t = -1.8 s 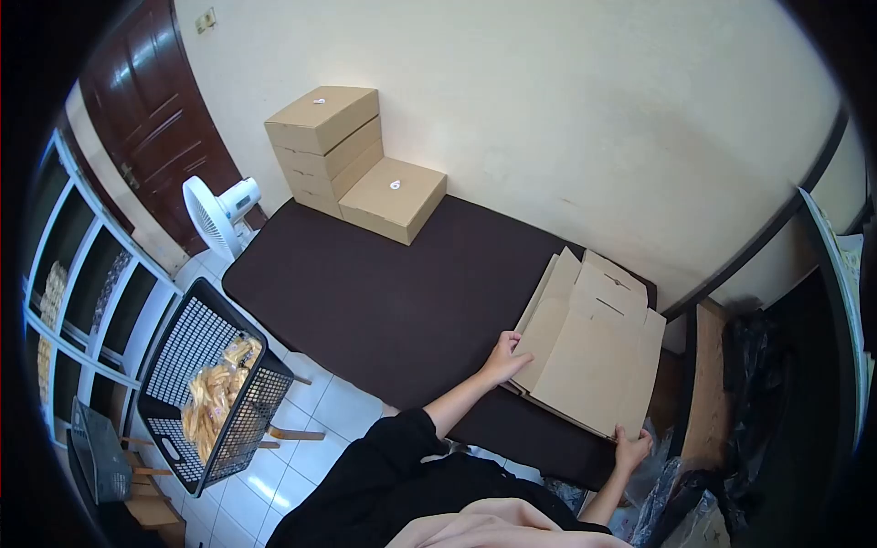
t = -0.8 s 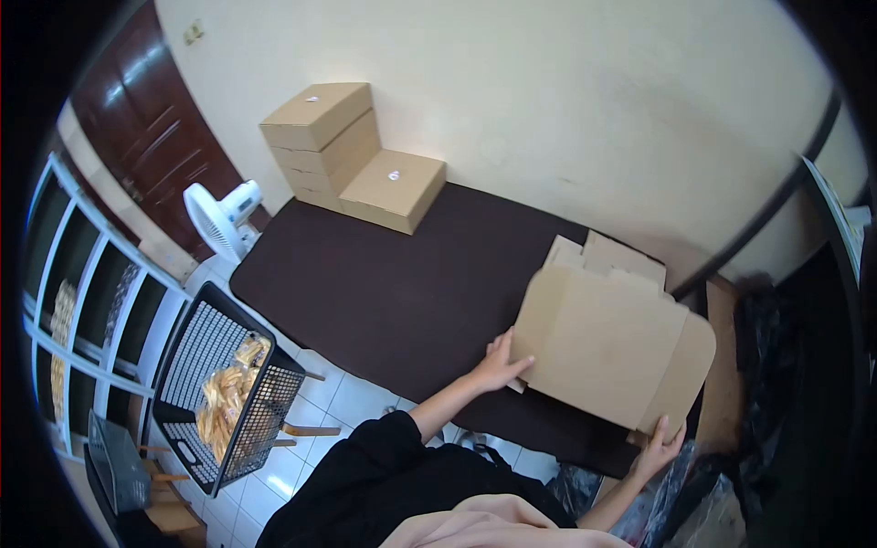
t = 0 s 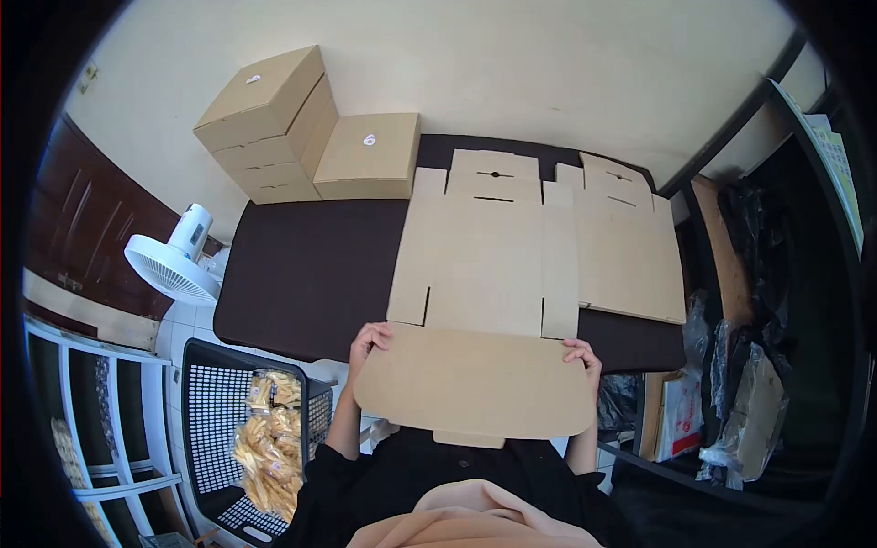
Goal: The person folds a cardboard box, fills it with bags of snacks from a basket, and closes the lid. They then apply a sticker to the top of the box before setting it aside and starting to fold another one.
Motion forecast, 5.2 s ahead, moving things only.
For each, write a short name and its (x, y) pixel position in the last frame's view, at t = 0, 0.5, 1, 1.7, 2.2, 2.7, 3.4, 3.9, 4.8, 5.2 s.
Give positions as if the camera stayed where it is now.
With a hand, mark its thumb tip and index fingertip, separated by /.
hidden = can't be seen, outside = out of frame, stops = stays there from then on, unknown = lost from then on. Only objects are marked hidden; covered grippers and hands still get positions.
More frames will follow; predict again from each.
foldable cardboard box blank: (482, 288) (517, 267) (500, 218) stops
closed cardboard box with sticker: (370, 155) (370, 155) (370, 155) (372, 155) (380, 99) (235, 74) (243, 78) (243, 78) (243, 82) (228, 72)
left hand: (394, 352)/(381, 350) (434, 318)/(427, 321) (361, 261)/(347, 245) (336, 200)/(319, 201) (322, 166)/(276, 147) (191, 107)/(168, 113) (225, 122)/(188, 119) (404, 252)/(380, 247) (180, 120)/(188, 132) (143, 108)/(168, 106)
right hand: (565, 356)/(566, 363) (607, 339)/(606, 340) (542, 183)/(545, 166) (393, 158)/(405, 174) (429, 111)/(421, 121) (238, 60)/(271, 63) (347, 103)/(376, 67) (586, 286)/(615, 276) (286, 125)/(277, 71) (246, 82)/(221, 38)

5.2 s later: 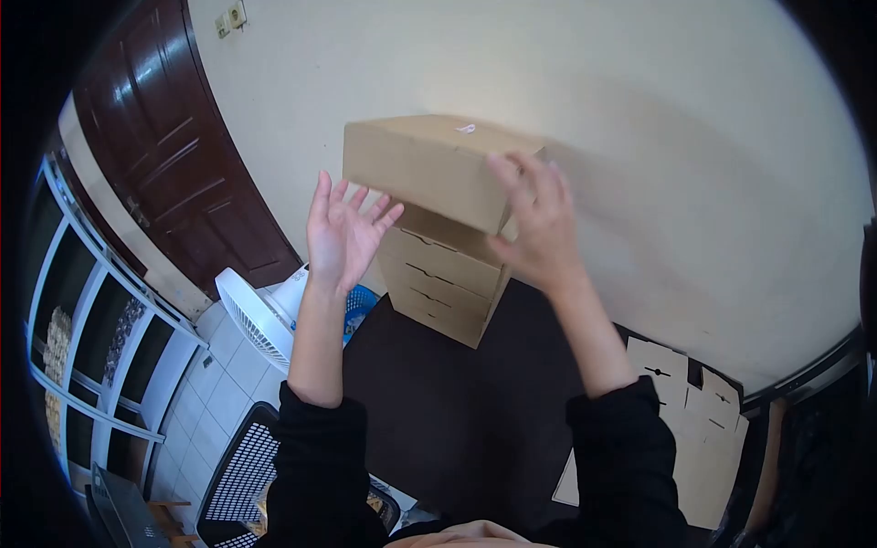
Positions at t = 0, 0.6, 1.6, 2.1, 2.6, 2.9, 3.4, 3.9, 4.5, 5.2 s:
foldable cardboard box blank: (644, 404) (644, 404) (644, 404) (642, 456) (631, 474) (658, 452) (627, 428) (611, 408) (588, 443) (586, 429)
closed cardboard box with sticker: (441, 167) (437, 143) (450, 176) (450, 176) (450, 176) (450, 176) (450, 176) (450, 176) (450, 176) (458, 177)
left hand: (321, 171)/(350, 172) (466, 225)/(461, 193) (483, 409)/(483, 376) (575, 479)/(559, 452) (556, 510)/(554, 494) outside outside/(495, 524) (473, 503)/(478, 490) (337, 281)/(334, 267) (394, 167)/(355, 170)
right hand: (493, 232)/(496, 152) (506, 194)/(502, 113) (515, 313)/(528, 254) (670, 498)/(690, 494) (668, 497)/(677, 489) (743, 436)/(746, 421) (563, 452)/(567, 415) (578, 441)/(570, 422) (621, 491)/(617, 476) (622, 491)/(626, 475)

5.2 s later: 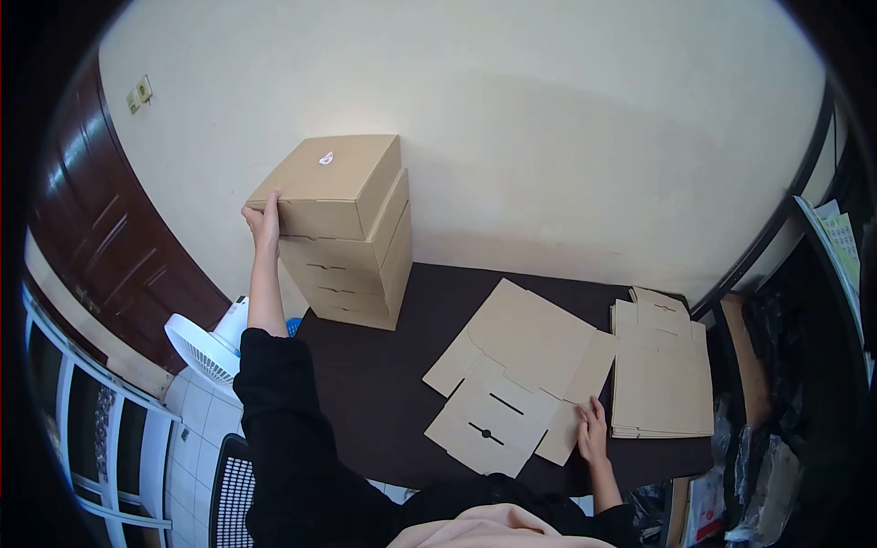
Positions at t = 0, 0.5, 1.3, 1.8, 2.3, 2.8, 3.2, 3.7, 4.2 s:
foldable cardboard box blank: (518, 373) (517, 359) (523, 368) (518, 367) (524, 352) (522, 358) (522, 390) (519, 374) (519, 361)
left hand: (277, 187)/(252, 200) (267, 220)/(234, 235) (444, 405)/(438, 382) (444, 406)/(436, 372) (446, 407)/(441, 372) (448, 397)/(437, 377) (456, 436)/(452, 410) (508, 421)/(493, 391) (509, 396)/(495, 367)
right hand: (582, 423)/(579, 407) (580, 394)/(574, 372) (561, 400)/(585, 380) (562, 356)/(572, 367) (569, 263)/(578, 258) (573, 397)/(598, 370) (556, 429)/(566, 403) (510, 426)/(532, 396) (511, 402)/(535, 375)

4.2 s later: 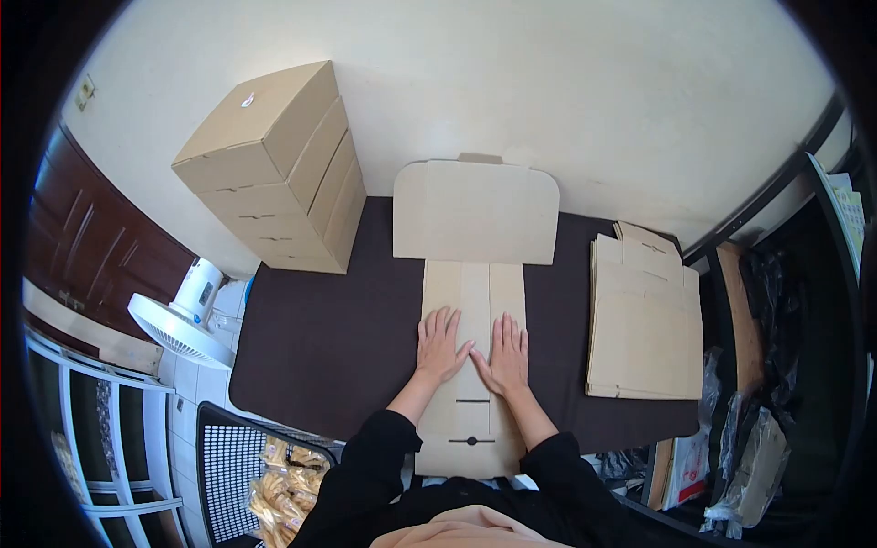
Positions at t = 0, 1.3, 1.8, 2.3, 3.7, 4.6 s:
foldable cardboard box blank: (474, 308) (473, 341) (471, 339) (474, 334) (473, 314) (471, 335)
left hand: (471, 344)/(455, 311) (385, 416)/(375, 383) (416, 457)/(421, 409) (451, 419)/(440, 383) (434, 403)/(409, 370) (391, 428)/(382, 384)
right hand: (472, 351)/(500, 320) (558, 415)/(577, 382) (518, 472)/(515, 437) (503, 405)/(516, 381) (525, 391)/(542, 368) (550, 424)/(558, 381)

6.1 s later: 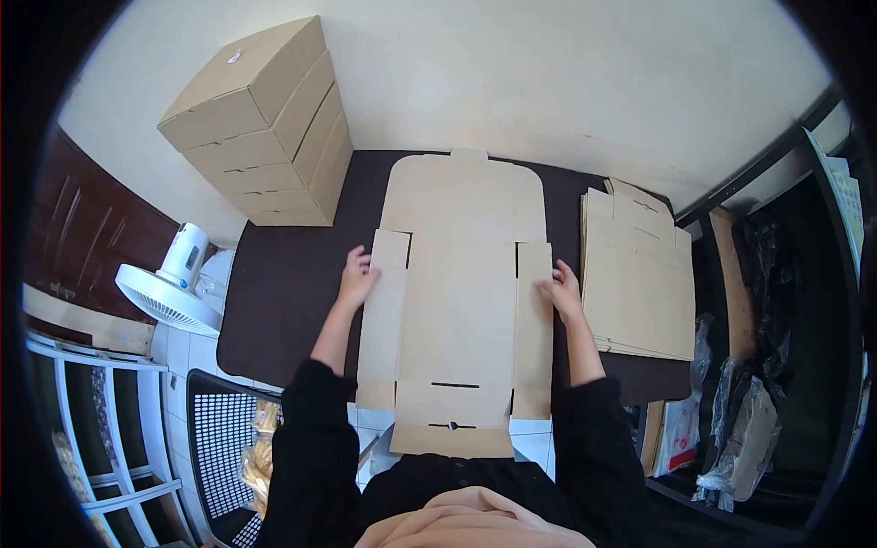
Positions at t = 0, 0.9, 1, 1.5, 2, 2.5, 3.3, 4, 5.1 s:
left hand: (380, 268)/(368, 252) (397, 208)/(385, 204) (405, 210)/(389, 204) (413, 196)/(402, 180) (446, 232)/(440, 195) (365, 290)/(338, 262) (374, 401)/(377, 381) (413, 387)/(412, 380) (415, 387)/(408, 368)
right hand: (540, 282)/(558, 260) (542, 218)/(550, 225) (536, 219)/(545, 224) (473, 249)/(495, 219) (497, 228)/(510, 198) (543, 282)/(547, 257) (552, 393)/(547, 381) (506, 399)/(502, 389) (498, 390)/(524, 353)

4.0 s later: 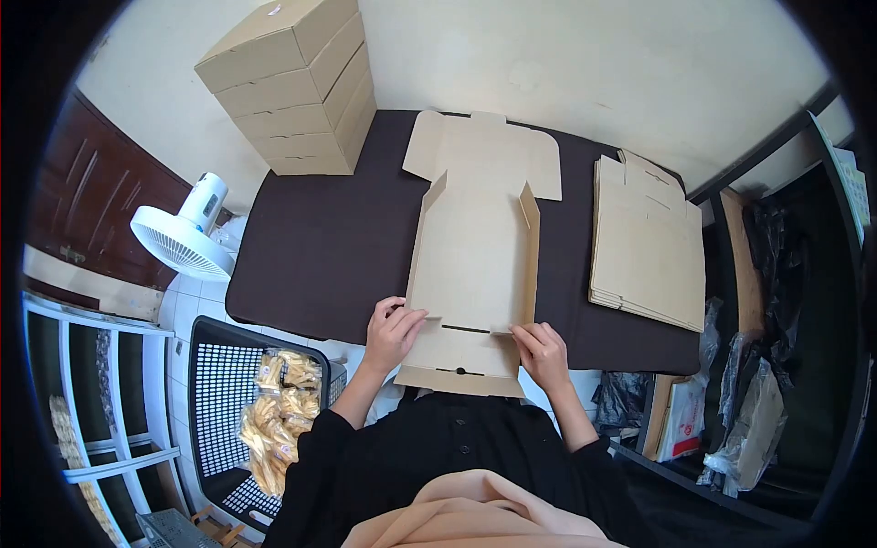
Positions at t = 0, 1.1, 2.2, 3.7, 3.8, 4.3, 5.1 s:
foldable cardboard box blank: (476, 253) (478, 240) (477, 220) (414, 297) (399, 310) (328, 337) (328, 337)
left hand: (423, 325)/(423, 316) (425, 325)/(420, 304) (431, 324)/(433, 320) (347, 428)/(300, 441) (315, 453)/(284, 477) (310, 475)/(274, 488) (284, 521)/(281, 524)
right hand: (517, 342)/(513, 330) (510, 332)/(537, 294) (504, 339)/(500, 324) (425, 351)/(404, 329) (404, 361)/(382, 339) (310, 451)/(286, 444) (270, 477)/(250, 448)

